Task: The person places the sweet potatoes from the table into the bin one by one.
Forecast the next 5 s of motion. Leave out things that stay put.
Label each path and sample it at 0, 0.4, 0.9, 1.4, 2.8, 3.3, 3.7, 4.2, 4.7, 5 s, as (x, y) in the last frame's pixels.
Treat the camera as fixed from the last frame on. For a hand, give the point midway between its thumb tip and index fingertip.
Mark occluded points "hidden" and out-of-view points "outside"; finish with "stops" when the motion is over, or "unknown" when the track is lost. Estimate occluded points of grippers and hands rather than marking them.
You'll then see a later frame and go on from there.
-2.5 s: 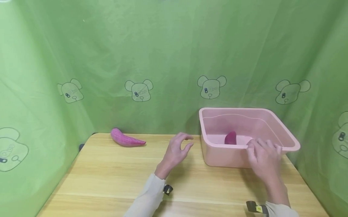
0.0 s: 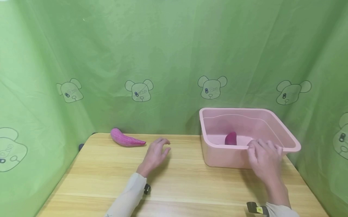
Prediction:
left hand: (179, 145) (177, 145) (174, 145) (171, 144) (148, 141) (141, 141) (138, 140) (138, 140) (134, 141) (134, 140)

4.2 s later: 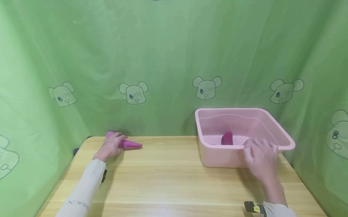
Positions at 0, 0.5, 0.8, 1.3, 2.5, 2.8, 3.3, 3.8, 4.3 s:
long tapered purple sweet potato: (121, 143) (122, 144) (122, 143) (121, 143) (122, 138) (122, 136) (120, 135) (118, 134) (118, 132)
left hand: (134, 143) (130, 143) (130, 142) (130, 142) (131, 139) (130, 138) (130, 137) (129, 135) (129, 134)

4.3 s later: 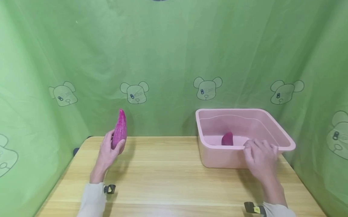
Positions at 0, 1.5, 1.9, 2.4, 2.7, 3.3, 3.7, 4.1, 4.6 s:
long tapered purple sweet potato: (119, 131) (125, 129) (126, 130) (131, 131) (133, 131) (135, 131) (138, 132) (139, 132) (141, 133)
left hand: (130, 134) (136, 132) (137, 133) (141, 134) (143, 134) (145, 135) (148, 135) stops

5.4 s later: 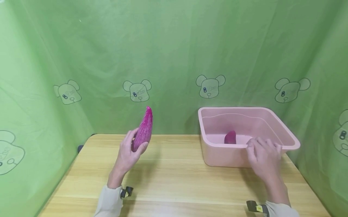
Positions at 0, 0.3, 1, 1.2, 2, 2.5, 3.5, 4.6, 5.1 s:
long tapered purple sweet potato: (144, 131) (145, 132) (148, 132) (148, 132) (154, 134) (156, 134) (163, 133) (172, 130) (175, 128)
left hand: (154, 135) (155, 135) (157, 136) (158, 136) (164, 137) (166, 137) (172, 137) (180, 134) (184, 133)

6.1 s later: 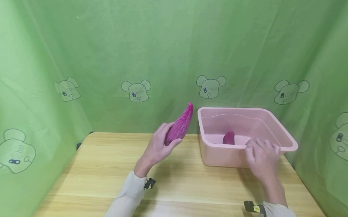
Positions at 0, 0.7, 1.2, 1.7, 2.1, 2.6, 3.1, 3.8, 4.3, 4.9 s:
long tapered purple sweet potato: (180, 127) (186, 124) (190, 124) (193, 123) (198, 122) (204, 121) (210, 120) (220, 119) (226, 119) (233, 120)
left hand: (188, 131) (194, 129) (197, 129) (200, 128) (204, 127) (209, 125) (215, 126) (223, 124) (227, 123) (234, 124)

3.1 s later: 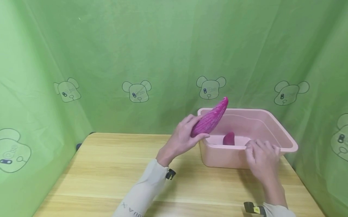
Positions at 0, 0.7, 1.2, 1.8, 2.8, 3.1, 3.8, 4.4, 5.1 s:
long tapered purple sweet potato: (210, 120) (220, 120) (226, 119) (233, 120) (236, 120) (236, 122) (238, 127) (239, 130) (241, 138)
left hand: (215, 126) (223, 124) (227, 123) (234, 124) (239, 125) (239, 127) (241, 132) (241, 134) (242, 137)

